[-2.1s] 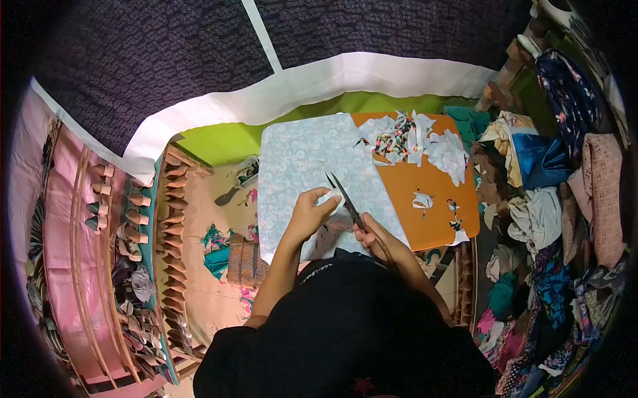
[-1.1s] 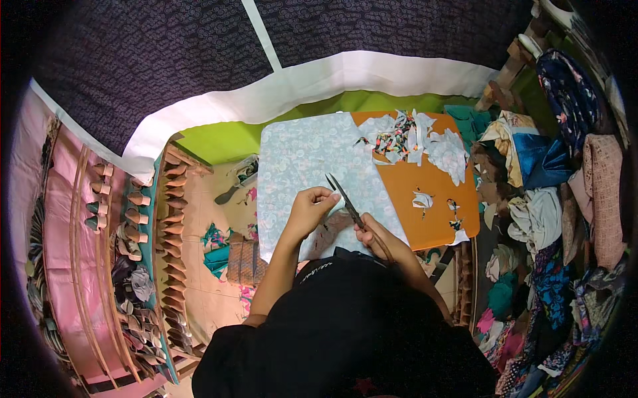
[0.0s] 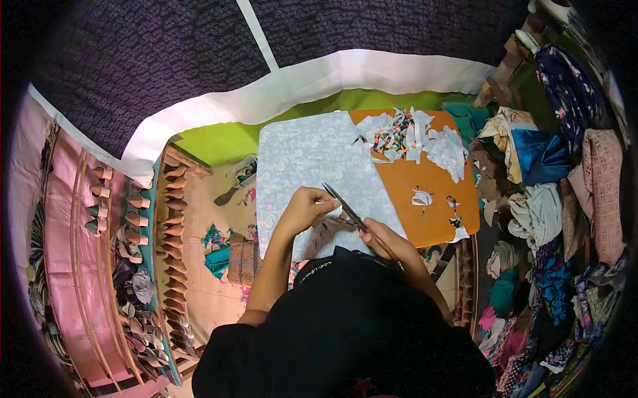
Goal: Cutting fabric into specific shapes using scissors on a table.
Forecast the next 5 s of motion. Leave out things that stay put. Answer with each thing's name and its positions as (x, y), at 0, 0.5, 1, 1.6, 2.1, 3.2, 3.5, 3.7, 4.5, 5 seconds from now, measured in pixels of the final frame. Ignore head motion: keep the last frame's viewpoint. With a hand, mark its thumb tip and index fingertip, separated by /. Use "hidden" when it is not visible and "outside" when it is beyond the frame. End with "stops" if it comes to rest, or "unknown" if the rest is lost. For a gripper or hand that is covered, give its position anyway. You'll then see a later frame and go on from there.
large scissors with brown handles: (357, 221) (361, 220) (368, 220) (411, 190) (396, 152) (393, 188) (380, 208) (374, 221) (358, 211) (354, 205)
small pale floral fabric piece: (336, 209) (342, 210) (348, 210) (358, 192) (372, 171) (328, 166) (314, 170) (324, 175) (321, 172) (317, 169)
left hand: (336, 204)/(333, 209) (345, 204)/(340, 209) (350, 205)/(346, 210) (363, 185)/(360, 189) (381, 168)/(376, 163) (340, 175)/(329, 172) (331, 181)/(308, 171) (333, 181)/(307, 168) (335, 182)/(307, 174) (336, 181)/(307, 176)
right hand: (359, 238)/(366, 235) (372, 225)/(367, 234) (376, 233)/(373, 233) (398, 208)/(402, 209) (378, 181)/(391, 161) (374, 195)/(379, 204) (371, 220)/(380, 224) (372, 232)/(374, 238) (359, 223)/(352, 226) (355, 216)/(348, 220)

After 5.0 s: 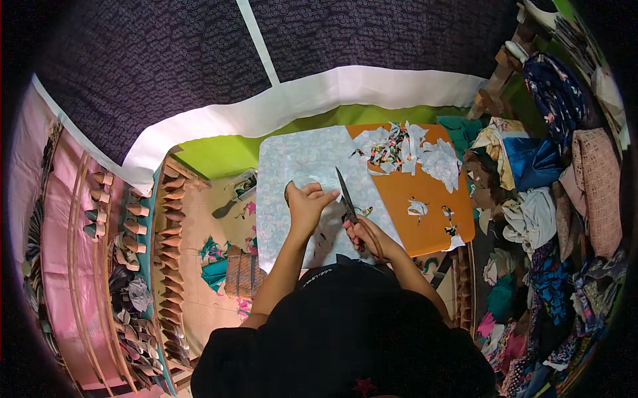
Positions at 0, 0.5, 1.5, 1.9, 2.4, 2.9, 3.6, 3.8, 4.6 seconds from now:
small pale floral fabric piece: (317, 179) (316, 182) (315, 183) (317, 182) (318, 182) (320, 183) (323, 188) (323, 191) (317, 184)
left hand: (335, 191)/(308, 186) (335, 192)/(307, 190) (333, 191)/(305, 188) (335, 192)/(308, 189) (334, 198)/(306, 188) (337, 202)/(309, 189) (335, 210)/(308, 192) (334, 212)/(310, 194) (336, 200)/(313, 191)
right hand: (353, 223)/(347, 229) (354, 223)/(346, 230) (360, 228)/(349, 230) (362, 222)/(350, 229) (363, 224)/(355, 229) (361, 226)/(358, 231) stops

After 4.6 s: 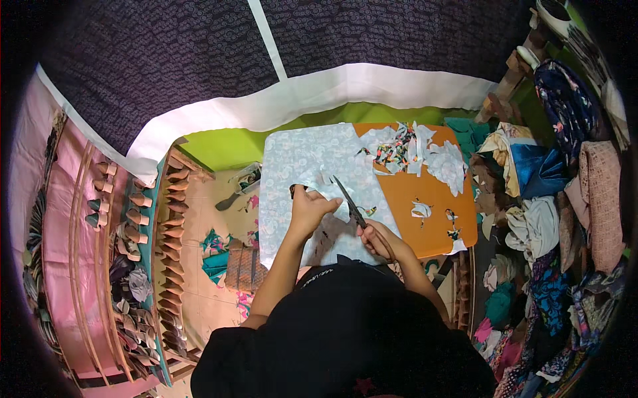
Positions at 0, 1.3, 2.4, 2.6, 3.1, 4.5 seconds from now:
left hand: (340, 200)/(317, 189) (338, 201)/(316, 174) (340, 205)/(319, 168) (339, 205)/(319, 168) (338, 208)/(319, 170) (332, 193)/(322, 189)

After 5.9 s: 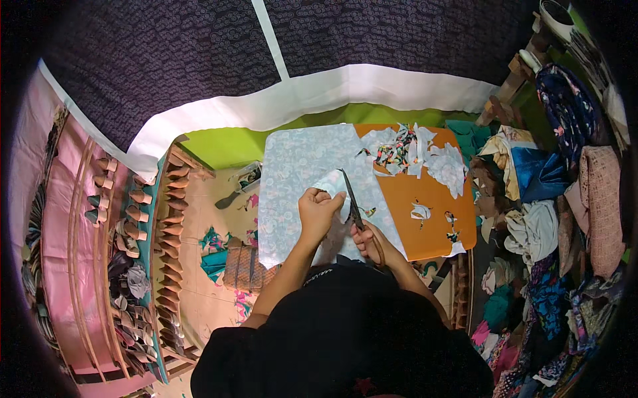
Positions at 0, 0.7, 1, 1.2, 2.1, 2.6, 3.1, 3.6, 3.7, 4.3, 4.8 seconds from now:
right hand: (365, 231)/(354, 234) (362, 236)/(354, 234) (363, 236)/(356, 234) (360, 238)/(356, 236) (369, 225)/(355, 233) (368, 222)/(357, 232) (377, 225)/(362, 237) (372, 226)/(363, 237) (372, 225)/(362, 236) (369, 221)/(357, 235) (369, 229)/(359, 236)

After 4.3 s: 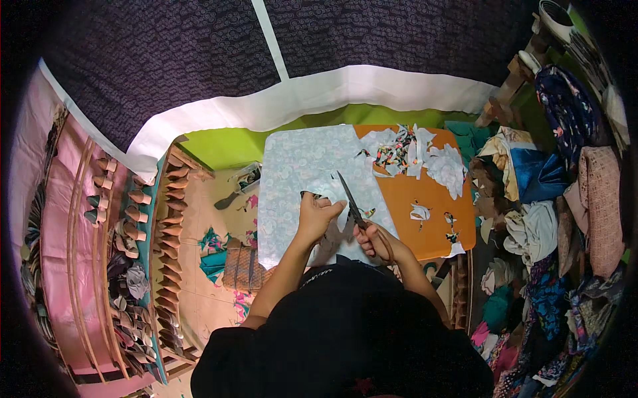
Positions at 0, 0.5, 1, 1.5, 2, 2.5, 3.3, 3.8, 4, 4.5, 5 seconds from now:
left hand: (344, 201)/(325, 197) (344, 200)/(325, 197) (346, 205)/(325, 200) (342, 206)/(325, 190) (346, 208)/(326, 195) (347, 209)/(330, 189) (339, 199)/(325, 198) (338, 194)/(330, 203) (338, 193)/(329, 203) (340, 197)/(332, 209) (339, 196)/(332, 209)
right hand: (369, 222)/(356, 235) (369, 230)/(359, 237) (371, 232)/(363, 238) (376, 227)/(362, 241) (373, 226)/(360, 238) (370, 221)/(359, 237) (366, 236)/(359, 235) (369, 230)/(356, 235) stops

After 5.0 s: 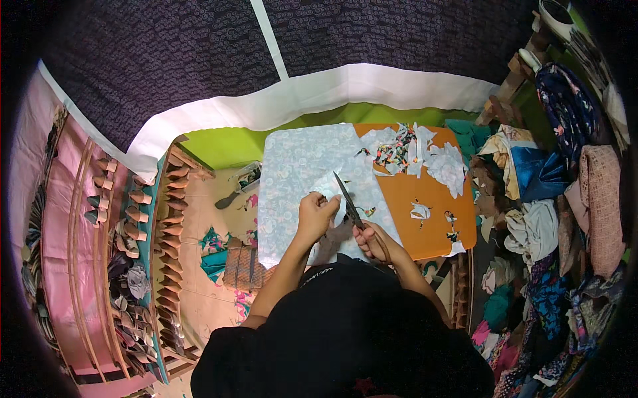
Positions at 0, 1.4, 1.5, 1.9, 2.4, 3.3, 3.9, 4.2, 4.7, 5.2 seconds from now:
small pale floral fabric piece: (329, 187) (333, 190) (333, 190) (332, 191) (328, 189) (328, 192) (329, 198) (328, 203) (327, 194) (329, 193)
left hand: (338, 195)/(331, 208) (342, 201)/(335, 213) (342, 202)/(334, 214) (343, 205)/(332, 214) (335, 194)/(330, 203) (340, 203)/(327, 209) (341, 209)/(337, 212) (337, 211)/(332, 214) (328, 196)/(325, 191) (333, 202)/(327, 184)
right hand: (371, 230)/(356, 236) (369, 229)/(358, 236) (371, 230)/(360, 237) (369, 231)/(362, 239) (376, 231)/(359, 241) (372, 229)/(358, 240) (373, 231)/(361, 242) (374, 234)/(367, 246) (374, 235)/(363, 245) (368, 229)/(359, 242)

